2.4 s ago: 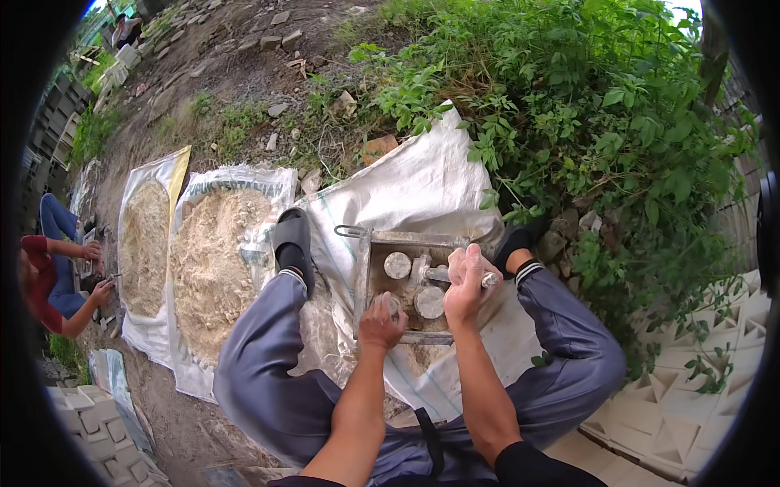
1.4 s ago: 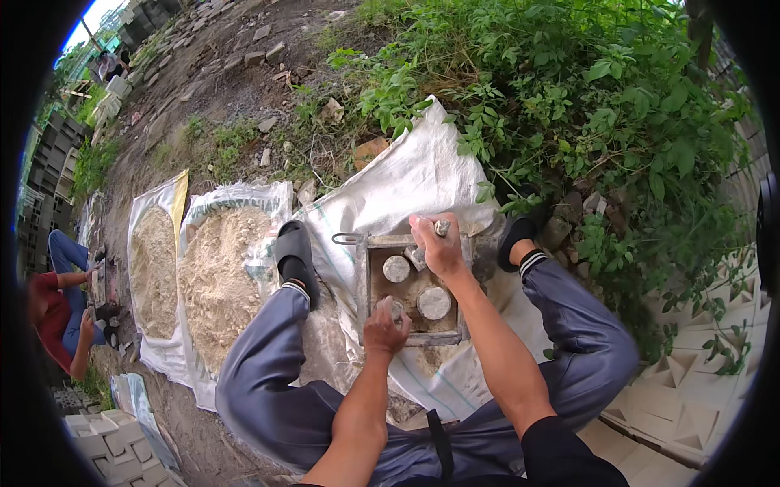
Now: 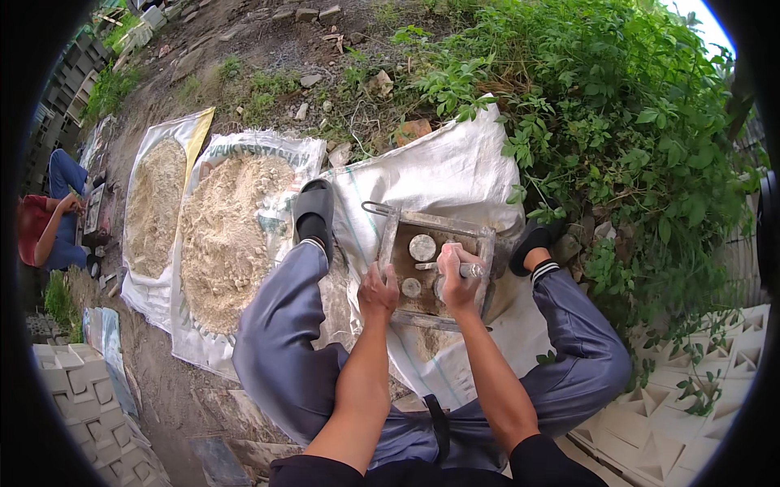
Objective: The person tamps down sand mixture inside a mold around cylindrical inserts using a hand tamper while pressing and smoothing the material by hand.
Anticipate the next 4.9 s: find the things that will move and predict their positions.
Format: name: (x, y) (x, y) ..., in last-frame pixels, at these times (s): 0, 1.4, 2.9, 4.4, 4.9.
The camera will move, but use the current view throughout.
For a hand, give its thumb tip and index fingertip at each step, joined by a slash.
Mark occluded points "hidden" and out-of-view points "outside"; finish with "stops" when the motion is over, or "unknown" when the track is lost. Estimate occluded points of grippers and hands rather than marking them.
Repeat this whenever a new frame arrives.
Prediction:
right hand: (454, 242)/(448, 263) (442, 249)/(439, 272) (453, 251)/(440, 274) (473, 273)/(456, 290) (458, 244)/(450, 271)

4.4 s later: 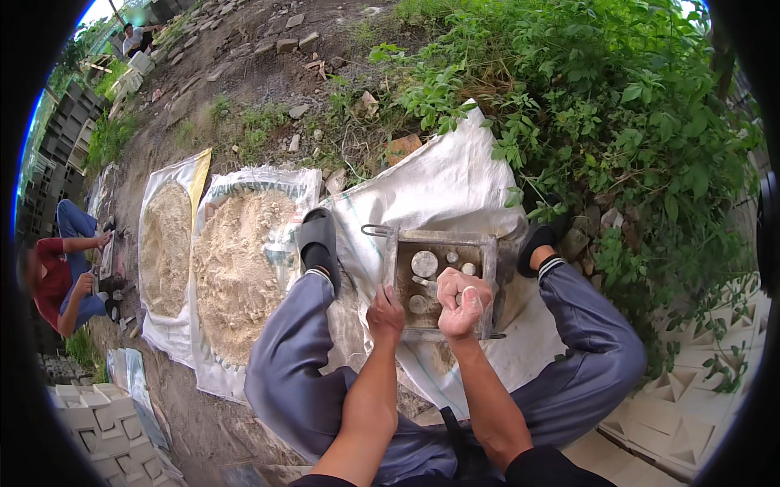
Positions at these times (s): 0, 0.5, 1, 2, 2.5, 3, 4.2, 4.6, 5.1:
metal hand tamper: (448, 290) (445, 277) (437, 283) (432, 273) (480, 294) (502, 297) (507, 290) stops
left hand: (392, 288)/(382, 287) (388, 286)/(385, 292) (388, 287)/(384, 290) (388, 290)/(384, 292) (385, 285)/(381, 285) (413, 279)/(402, 267) (456, 323)/(435, 282) (423, 295)/(422, 285) (424, 286)/(425, 274)
right hand: (467, 286)/(455, 304) (449, 260)/(447, 286) (438, 271)/(440, 293) (425, 253)/(429, 281) (502, 257)/(492, 294) (523, 250)/(513, 279) (519, 241)/(505, 268) (525, 240)/(509, 270) (526, 238)/(509, 266)

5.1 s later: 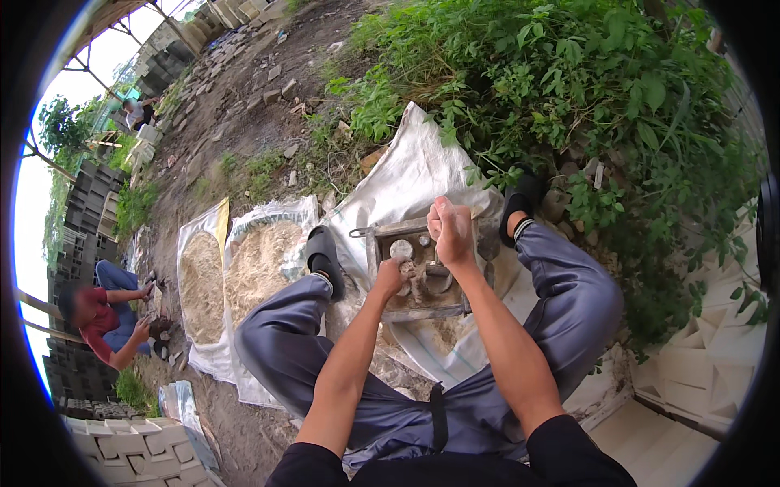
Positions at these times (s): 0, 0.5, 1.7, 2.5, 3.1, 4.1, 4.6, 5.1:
metal hand tamper: (442, 252) (443, 251) (435, 251) (436, 245) (433, 244) (437, 269) (425, 292) (404, 294)
left hand: (411, 273)/(411, 262) (388, 276)/(390, 260) (390, 302)/(388, 288) (432, 323)/(404, 318) (418, 300)/(395, 281) (401, 289)/(389, 250) (391, 291)/(376, 262) (377, 294)/(378, 263)
right hand: (440, 199)/(441, 229) (439, 197)/(440, 228) (430, 195)/(434, 225) (426, 194)/(432, 223) (415, 196)/(420, 227) (440, 236)/(447, 266) (424, 282)/(435, 306) (402, 276)/(413, 300)

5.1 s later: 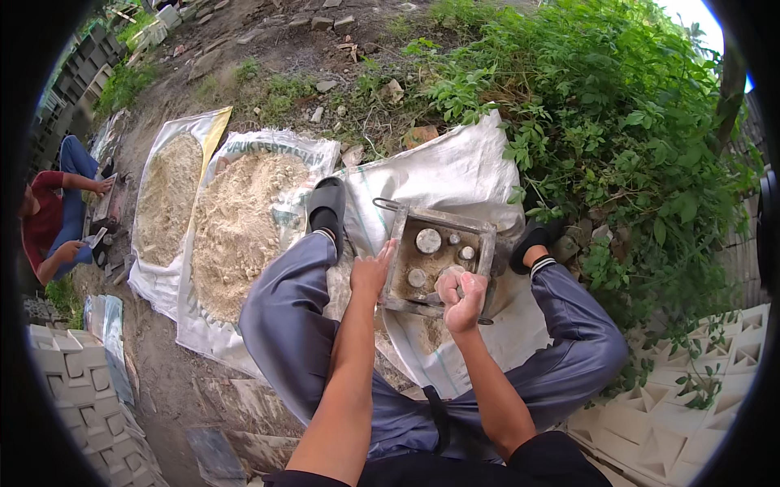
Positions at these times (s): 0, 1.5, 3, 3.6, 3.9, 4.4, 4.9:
metal hand tamper: (453, 292) (444, 271) (456, 248) (441, 261) (446, 272) (484, 296) (494, 307)
left hand: (379, 271)/(392, 239) (384, 267)/(391, 234) (483, 253)/(468, 257) (434, 292)/(430, 261) (398, 306)/(378, 243) (409, 311)/(387, 243) (408, 312)/(387, 244)
right hand: (464, 275)/(456, 300) (438, 265)/(434, 268) (527, 241)/(466, 224) (471, 239)/(452, 241) (467, 252)/(441, 261) (507, 301)/(482, 297) (516, 310)/(493, 302)

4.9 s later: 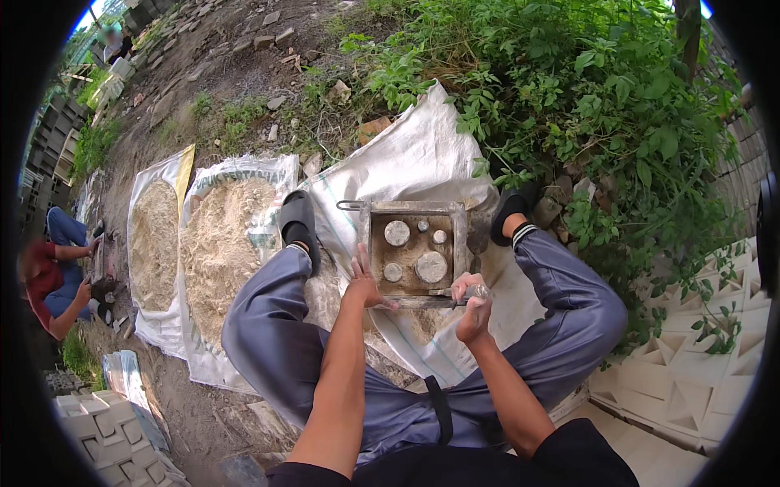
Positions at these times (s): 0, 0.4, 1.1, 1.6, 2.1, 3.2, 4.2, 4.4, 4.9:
metal hand tamper: (463, 293) (446, 287) (434, 301) (424, 293) (418, 281) (392, 280) (462, 294) (454, 293) (451, 288)
left hand: (394, 310)/(360, 248) (395, 312)/(361, 251) (387, 315)/(359, 251) (392, 314)/(360, 251) (385, 313)/(356, 250) (376, 309)/(358, 245) stops
right hand: (486, 293)/(463, 287) (456, 282)/(442, 285) (445, 301)/(432, 299) (438, 290)/(425, 289) (435, 273)/(418, 281) (388, 273)/(384, 274) (477, 299)/(457, 294) (460, 293)/(447, 294) (466, 291)/(450, 289)

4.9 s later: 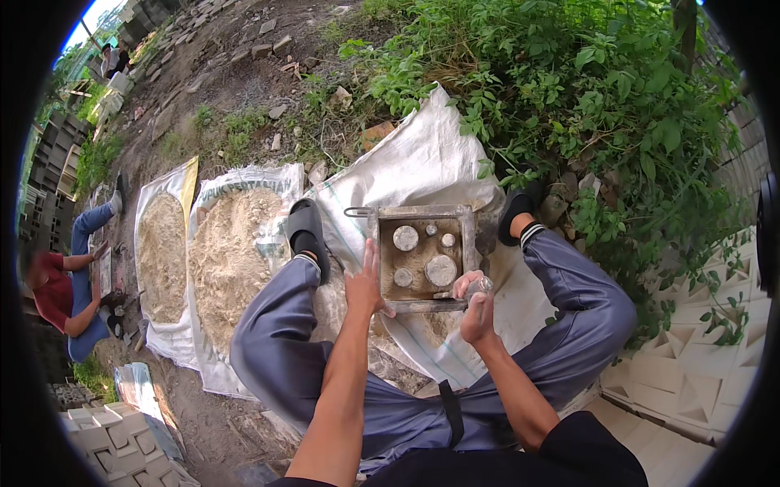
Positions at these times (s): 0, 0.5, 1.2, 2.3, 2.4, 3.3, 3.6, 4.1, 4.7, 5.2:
metal hand tamper: (466, 291) (462, 298) (462, 304) (472, 300) (469, 301) (477, 303) (469, 308) (463, 300) (455, 309) (433, 293)
left hand: (391, 314)/(372, 245) (391, 314)/(372, 245) (393, 315)/(374, 245) (392, 313)/(376, 243) (391, 313)/(372, 243) (391, 315)/(373, 245) (393, 314)/(374, 244) (392, 313)/(375, 244) (393, 314)/(375, 245) (374, 299)/(374, 243)
right hand: (481, 294)/(464, 292) (474, 305)/(461, 299) (476, 311)/(459, 307) (482, 292)/(464, 295) (475, 299)/(463, 299) (489, 309)/(469, 303) (470, 314)/(461, 307) (473, 304)/(458, 301) (464, 310)/(446, 305) (450, 290)/(432, 293)

